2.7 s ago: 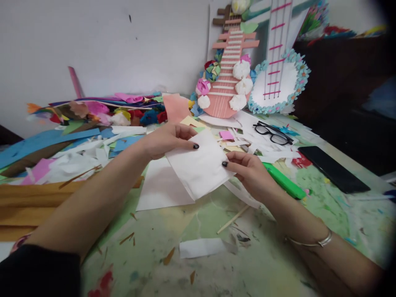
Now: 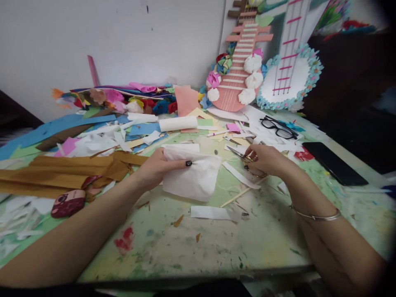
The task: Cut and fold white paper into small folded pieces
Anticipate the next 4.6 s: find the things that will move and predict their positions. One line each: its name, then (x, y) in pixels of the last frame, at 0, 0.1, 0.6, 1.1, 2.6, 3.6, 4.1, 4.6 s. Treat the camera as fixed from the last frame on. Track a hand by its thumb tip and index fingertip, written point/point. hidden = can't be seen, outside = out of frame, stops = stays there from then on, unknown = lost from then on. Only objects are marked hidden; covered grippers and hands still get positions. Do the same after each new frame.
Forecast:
white folded tissue paper: (193, 177) (193, 174) (192, 176) (194, 172) (195, 180) (192, 170) (197, 170) (196, 168)
gold-handled scissors: (247, 160) (248, 160) (246, 159) hidden hidden (244, 169) stops
left hand: (192, 164)/(194, 153) (191, 163)/(193, 153) (191, 165)/(192, 155) (197, 163)/(195, 155) (196, 163)/(196, 154) (191, 157)/(191, 153) (188, 155)/(190, 157) (191, 154)/(196, 152)
right hand: (247, 164)/(244, 157) (249, 164)/(247, 157) (246, 158)/(242, 154) (220, 160)/(220, 158) (218, 162)/(222, 150) (210, 178)/(211, 160) (213, 168)/(215, 155) (212, 172)/(215, 155)

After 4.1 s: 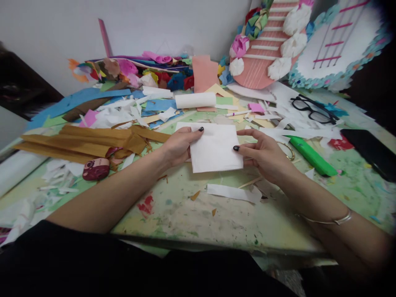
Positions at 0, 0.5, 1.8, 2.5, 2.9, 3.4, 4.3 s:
white folded tissue paper: (216, 149) (216, 146) (210, 146) (214, 150) (217, 159) (216, 159) (206, 148)
gold-handled scissors: (282, 147) (282, 147) (273, 144) (293, 130) (285, 134) (290, 134) (276, 149)
left hand: (208, 132)/(209, 135) (213, 130)/(217, 129) (210, 138)/(212, 127) (209, 139)/(209, 128) (218, 147)/(217, 138) (221, 143)/(218, 134) (209, 134)/(207, 129)
right hand: (234, 148)/(236, 135) (234, 152)/(237, 135) (275, 150)/(272, 138) (270, 127)/(259, 131) (242, 146)/(259, 141) (244, 144)/(255, 139) (244, 158)/(233, 147)

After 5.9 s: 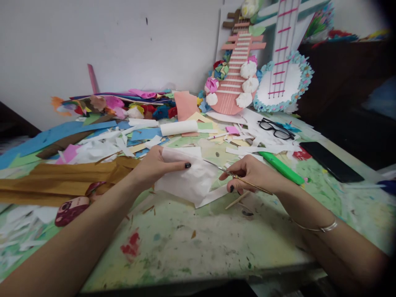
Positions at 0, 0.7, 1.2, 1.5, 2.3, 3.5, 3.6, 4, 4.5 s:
white folded tissue paper: (187, 179) (187, 178) (186, 179) (188, 181) (194, 186) (198, 191) stops
gold-handled scissors: (236, 177) (236, 176) (236, 178) (235, 181) (234, 182) (232, 183) stops
left hand: (190, 165)/(188, 161) (190, 166)/(188, 161) (190, 166)/(188, 162) (191, 168)/(190, 163) (198, 173)/(197, 167) (202, 178)/(200, 172) (203, 179)/(200, 173) stops
right hand: (223, 188)/(220, 183) (224, 191)/(225, 186) (223, 192)/(230, 189) (222, 193)/(225, 189) (221, 194)/(231, 194) (219, 199)/(226, 196) (218, 199)/(225, 196) (217, 199)/(226, 197) (217, 200)/(231, 196)

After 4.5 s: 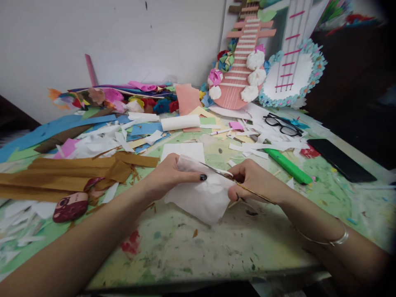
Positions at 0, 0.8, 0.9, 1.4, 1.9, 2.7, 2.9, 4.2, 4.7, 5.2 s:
white folded tissue paper: (201, 192) (201, 195) (201, 195) (201, 197) (205, 204) (203, 207) (203, 207) (205, 212) (203, 183) (204, 171)
gold-handled scissors: (236, 182) (233, 185) (233, 185) (232, 186) (231, 188) (229, 189) (229, 189) (227, 191) (242, 159) (238, 160)
left hand: (207, 178)/(205, 170) (210, 180)/(207, 177) (210, 180)/(206, 177) (211, 182)/(210, 178) (214, 189)/(214, 185) (215, 191)/(213, 187) (215, 190)/(212, 188) (218, 196)/(217, 190) (207, 166)/(206, 160) (199, 158)/(196, 150)
right hand: (221, 199)/(235, 195) (220, 201)/(231, 199) (219, 201)/(231, 199) (221, 203)/(232, 199) (215, 203)/(229, 199) (214, 206)/(229, 201) (214, 207)/(230, 202) (211, 207)/(234, 200) (226, 159)/(227, 171) (221, 170)/(226, 165)

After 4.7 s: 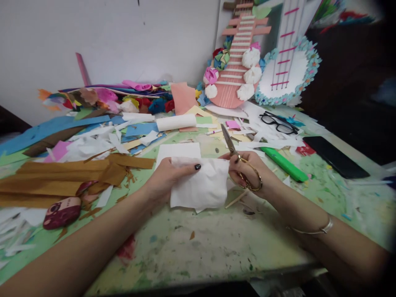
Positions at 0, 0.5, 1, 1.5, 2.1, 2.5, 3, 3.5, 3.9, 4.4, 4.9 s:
white folded tissue paper: (199, 184) (200, 172) (195, 207) (197, 187) (197, 183) (199, 183) (189, 179) (185, 176) (184, 177) (194, 191) (195, 190)
gold-handled scissors: (238, 158) (234, 160) (227, 170) (233, 163) (232, 163) (235, 160) (238, 162) (240, 173) (237, 173) (236, 162) (235, 165)
left hand: (203, 166)/(202, 160) (195, 159)/(192, 150) (203, 183)/(201, 185) (197, 167)/(195, 171) (195, 159)/(194, 169) (196, 166)/(194, 168) (192, 162)/(192, 160) (185, 159)/(185, 158) (187, 160)/(186, 162) (199, 168)/(200, 167) (200, 169)/(199, 169)
right hand: (221, 160)/(224, 171) (217, 171)/(222, 165) (213, 183)/(212, 180) (218, 173)/(220, 171) (217, 170)/(219, 165) (219, 168)/(222, 165) (220, 168)/(219, 169) (224, 183)/(218, 180) (221, 183)/(218, 181) (220, 163)/(214, 166) (220, 174)/(219, 168)

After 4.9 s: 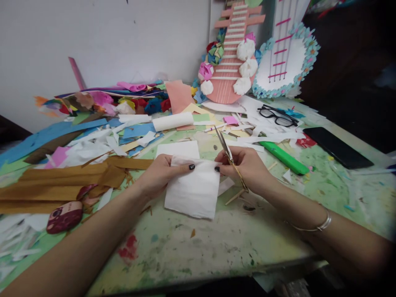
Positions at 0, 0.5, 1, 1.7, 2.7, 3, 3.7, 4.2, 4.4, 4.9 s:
white folded tissue paper: (193, 189) (194, 187) (186, 182) (181, 178) (185, 178) (188, 180) (184, 178) (184, 179) (185, 179) (190, 165)
gold-handled scissors: (232, 162) (231, 162) (233, 163) (235, 169) (231, 162) (232, 165) (236, 168) (235, 170) (235, 169) (230, 160)
left hand: (197, 167)/(197, 167) (196, 164)/(195, 167) (190, 164)/(192, 161) (186, 161)/(187, 157) (184, 158)/(185, 155) (188, 160)/(188, 155) (185, 159)/(185, 156) (185, 162)/(185, 157) (185, 162)/(186, 157) (185, 150)/(187, 147)
right hand: (218, 171)/(216, 165) (219, 171)/(216, 165) (217, 171)/(216, 172) (219, 179)/(215, 174) (218, 173)/(214, 168) (216, 175)/(215, 174) (222, 177)/(220, 182) (221, 180)/(220, 180) (221, 180)/(220, 180) (213, 168)/(221, 166)

